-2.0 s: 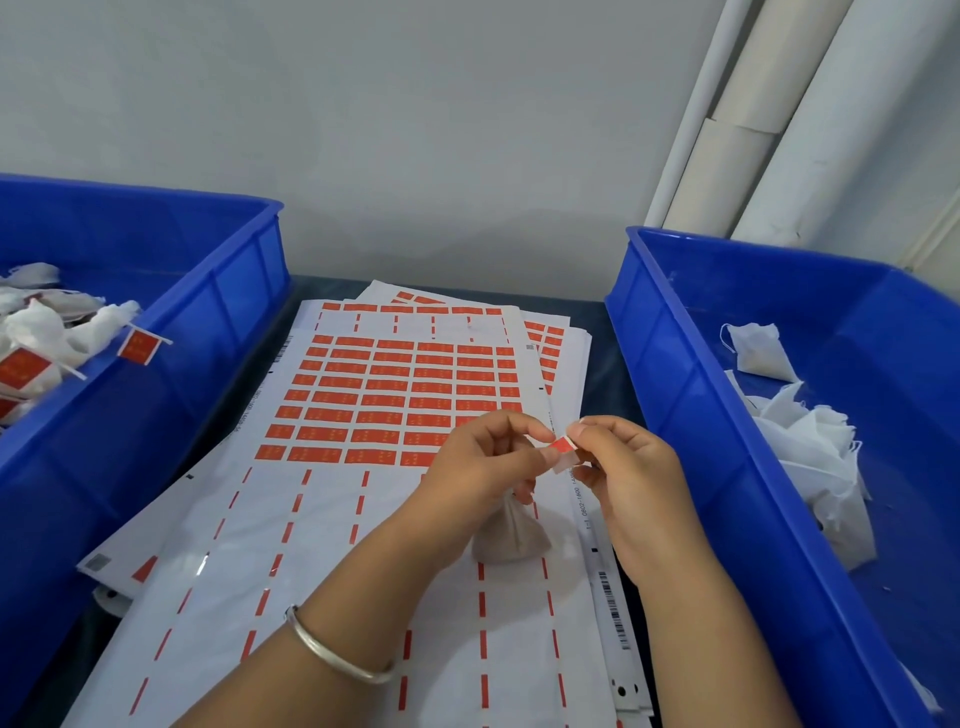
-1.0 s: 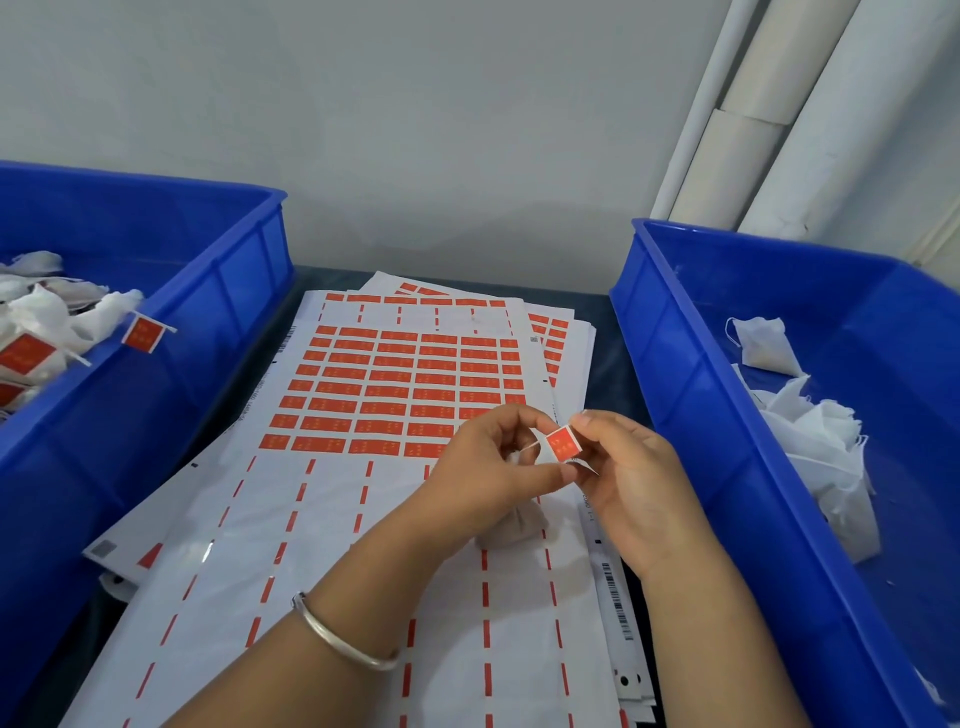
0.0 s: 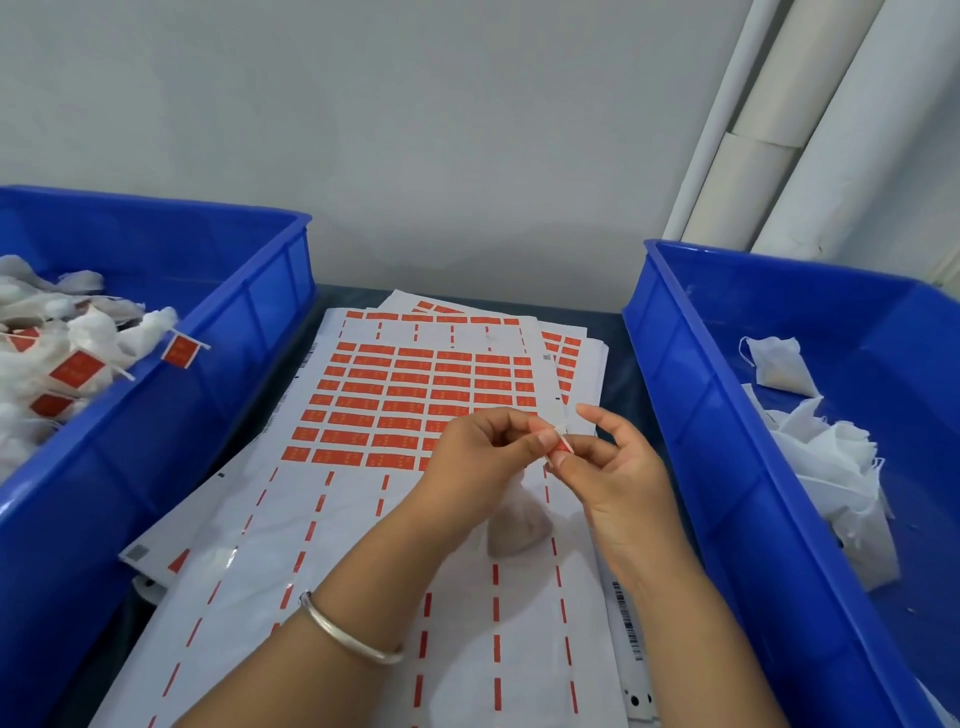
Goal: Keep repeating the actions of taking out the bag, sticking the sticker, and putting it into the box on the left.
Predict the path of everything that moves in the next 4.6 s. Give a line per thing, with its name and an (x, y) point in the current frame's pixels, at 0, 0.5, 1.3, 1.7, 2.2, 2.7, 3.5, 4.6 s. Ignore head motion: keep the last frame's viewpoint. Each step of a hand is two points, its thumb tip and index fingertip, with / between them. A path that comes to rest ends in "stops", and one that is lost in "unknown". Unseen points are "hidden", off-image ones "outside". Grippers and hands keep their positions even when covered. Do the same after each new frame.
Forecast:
white drawstring pouch: (518, 524) (420, 456) outside hidden hidden hidden hidden hidden
white drawstring pouch: hidden hidden hidden hidden hidden (815, 478) (524, 408) (498, 445)
red sticker label: (555, 444) (456, 372) outside hidden hidden hidden hidden hidden
left hand: (552, 424)/(561, 431) (444, 361)/(447, 367) outside outside (441, 550)/(448, 503) (516, 598)/(503, 515) (517, 451)/(510, 458) (471, 471)/(481, 476)
right hand: (546, 436)/(573, 406) (530, 435)/(525, 422) (494, 487)/(492, 476) (457, 525)/(449, 509) (777, 417)/(720, 419) (801, 488)/(812, 498) (565, 375)/(562, 387) (477, 433)/(484, 431)

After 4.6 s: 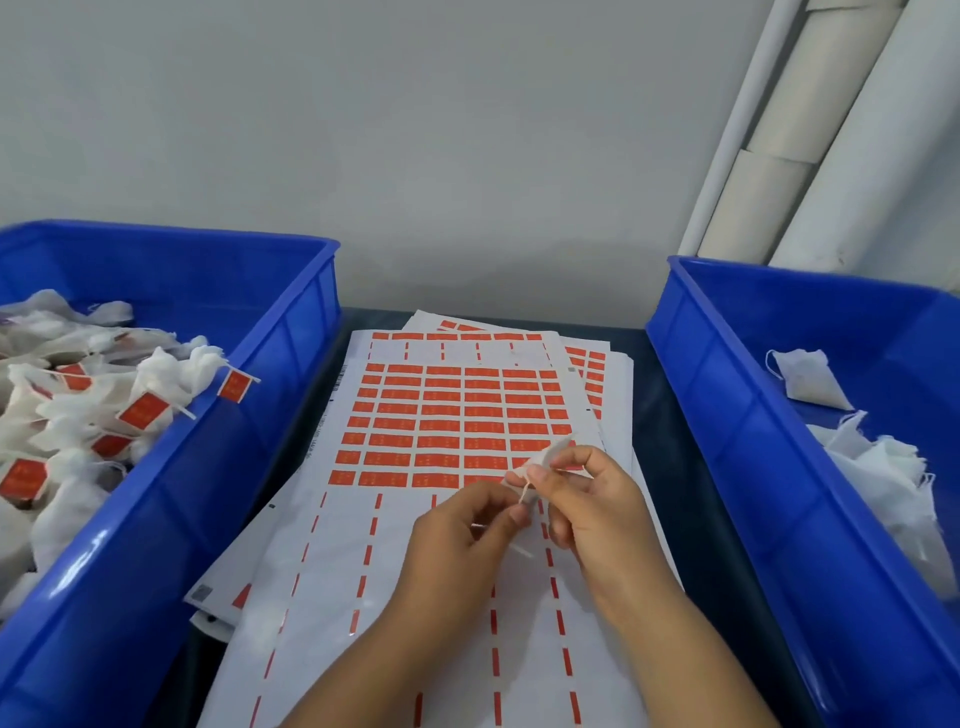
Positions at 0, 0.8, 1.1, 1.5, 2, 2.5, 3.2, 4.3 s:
white drawstring pouch: (552, 473) (559, 507) (560, 497) (542, 552) (583, 492) (522, 536) (511, 523) (547, 533)
left hand: (526, 500)/(539, 506) (544, 521)/(566, 539) (545, 528)/(566, 545) (435, 434)/(449, 441) (530, 536)/(536, 534) (498, 486)/(509, 494) (479, 474)/(489, 486) (532, 511)/(534, 503)
right hand: (529, 460)/(536, 459) (544, 470)/(559, 474) (549, 470)/(551, 463) (491, 531)/(497, 542) (541, 465)/(545, 467) (488, 543)/(501, 555) (478, 521)/(494, 485) (526, 482)/(516, 464)

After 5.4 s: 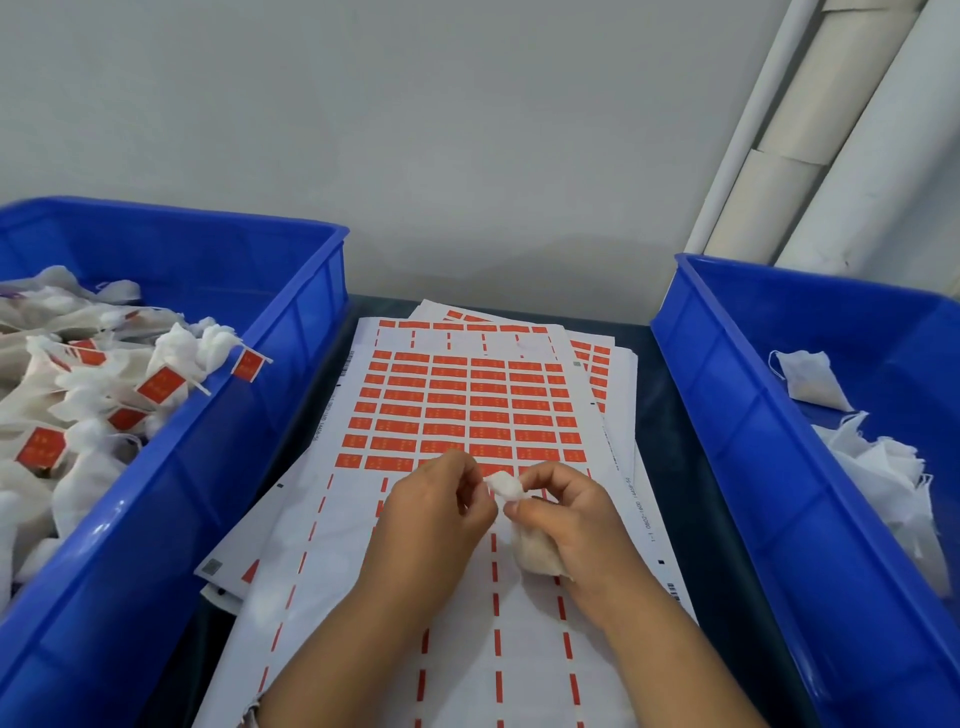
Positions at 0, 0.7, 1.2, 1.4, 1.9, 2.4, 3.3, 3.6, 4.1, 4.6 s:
white drawstring pouch: (531, 534) (546, 581) (624, 553) (611, 552) (605, 561) (602, 562) (595, 560) (575, 556) (541, 546) (541, 549)
red sticker label: (530, 474) (530, 474) (530, 474) (530, 474) (530, 474) hidden hidden (477, 415) (576, 452) (585, 465)
left hand: (492, 481)/(485, 491) (512, 480)/(515, 468) (554, 474)/(530, 440) (554, 481)/(523, 434) (539, 485)/(538, 450) (539, 466)/(532, 460) (518, 447)/(516, 453) (459, 402)/(474, 419) (556, 436)/(576, 460) (559, 443)/(583, 482)
right hand: (498, 493)/(503, 487) (525, 475)/(494, 482) (621, 451)/(600, 462) (605, 455)/(578, 463) (599, 462)/(572, 470) (591, 466)/(564, 470) (586, 477)/(569, 460) (594, 484)/(569, 465) (600, 461)/(593, 444) (613, 460)/(598, 453)

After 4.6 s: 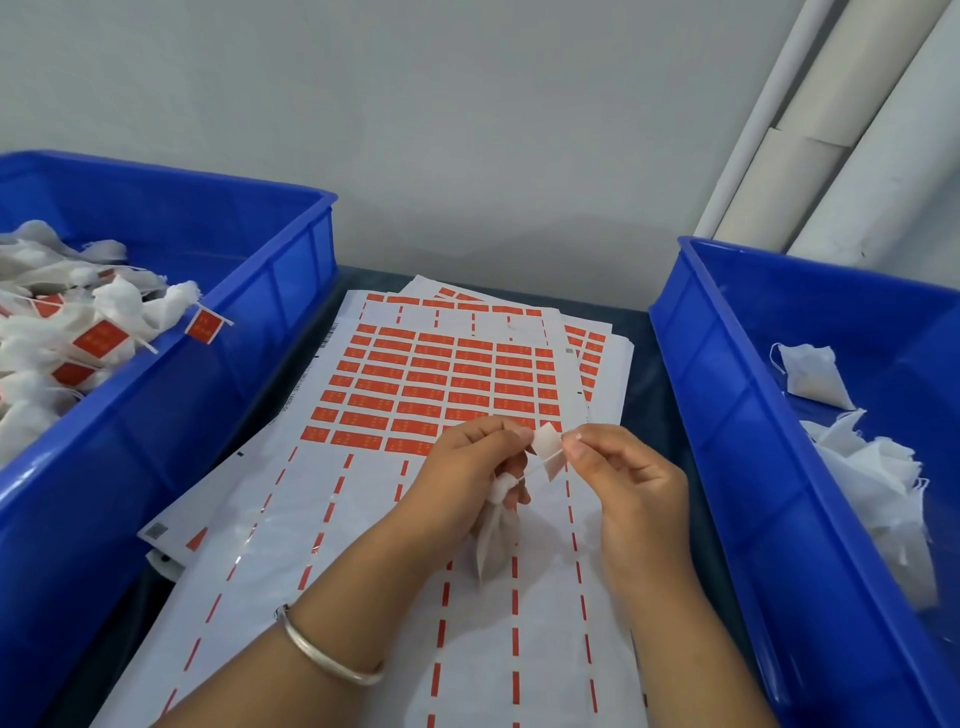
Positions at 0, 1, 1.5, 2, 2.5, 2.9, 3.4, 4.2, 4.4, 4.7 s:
white drawstring pouch: (497, 531) (494, 543) (484, 553) (487, 540) (489, 535) (507, 493) (201, 251) outside hidden hidden
red sticker label: (549, 447) (571, 466) (573, 475) (549, 448) (564, 447) (560, 454) (150, 160) outside hidden hidden
left hand: (527, 423)/(544, 464) (571, 460)/(575, 455) (578, 454)/(577, 458) (542, 427)/(547, 432) (560, 445)/(545, 442) (542, 439)/(523, 462) (182, 168)/(163, 155) outside outside (333, 520)/(372, 456)
right hand: (577, 442)/(565, 435) (582, 435)/(571, 425) (573, 437)/(567, 427) (545, 447)/(572, 399) (561, 434)/(584, 407) (558, 443)/(575, 411) (518, 464)/(520, 439) (468, 521)/(463, 500) (430, 559)/(434, 507) (714, 473)/(676, 463)

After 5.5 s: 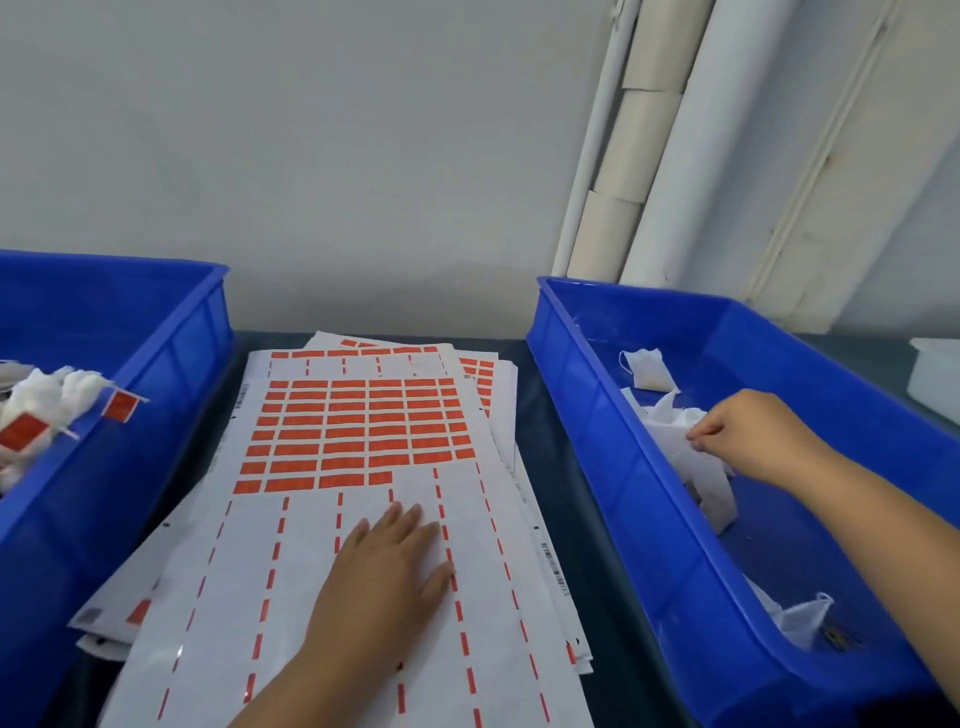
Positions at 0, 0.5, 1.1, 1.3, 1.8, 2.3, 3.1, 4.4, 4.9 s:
white drawstring pouch: (682, 443) (640, 356) (422, 505) (413, 529) (414, 519) (414, 528) (453, 488) (405, 523) (400, 526)
left hand: (458, 548)/(437, 494) (453, 546)/(437, 501) (422, 505)/(392, 470) (411, 506)/(408, 477) (371, 492)/(374, 474) (319, 474)/(315, 453) (362, 495)/(362, 493) (370, 492)/(380, 500) (365, 495)/(378, 506)
right hand: (698, 437)/(689, 447) (677, 311)/(653, 314) (413, 449)/(403, 446) (400, 481)/(386, 478) (385, 489)/(397, 475) (397, 497)/(400, 511) (442, 456)/(430, 443) (382, 526)/(381, 511) (373, 514)/(374, 506)

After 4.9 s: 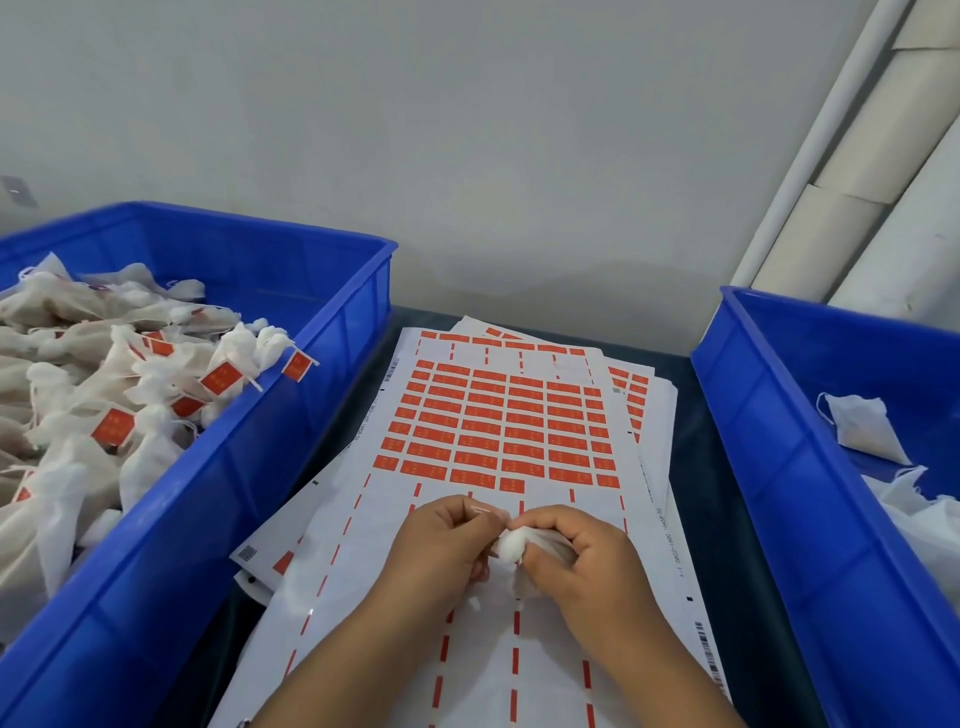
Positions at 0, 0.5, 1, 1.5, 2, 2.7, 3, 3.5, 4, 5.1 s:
white drawstring pouch: (533, 552) (545, 544) (553, 570) (558, 559) (559, 555) (514, 606) (562, 617) (603, 589) (597, 596) (581, 600)
left hand: (498, 505)/(511, 521) (520, 527)/(518, 494) (531, 524)/(518, 515) (551, 540)/(547, 512) (534, 526)/(523, 536) (501, 500)/(498, 480) (525, 489)/(521, 465) (544, 496)/(511, 444) (537, 490)/(519, 464) (521, 475)/(517, 473)
right hand: (506, 530)/(511, 524) (527, 520)/(525, 529) (530, 526)/(518, 549) (537, 521)/(525, 539) (531, 515)/(523, 523) (531, 520)/(488, 524) (533, 515)/(519, 527) (592, 489)/(562, 479) (585, 493)/(557, 493) (572, 504)/(555, 496)

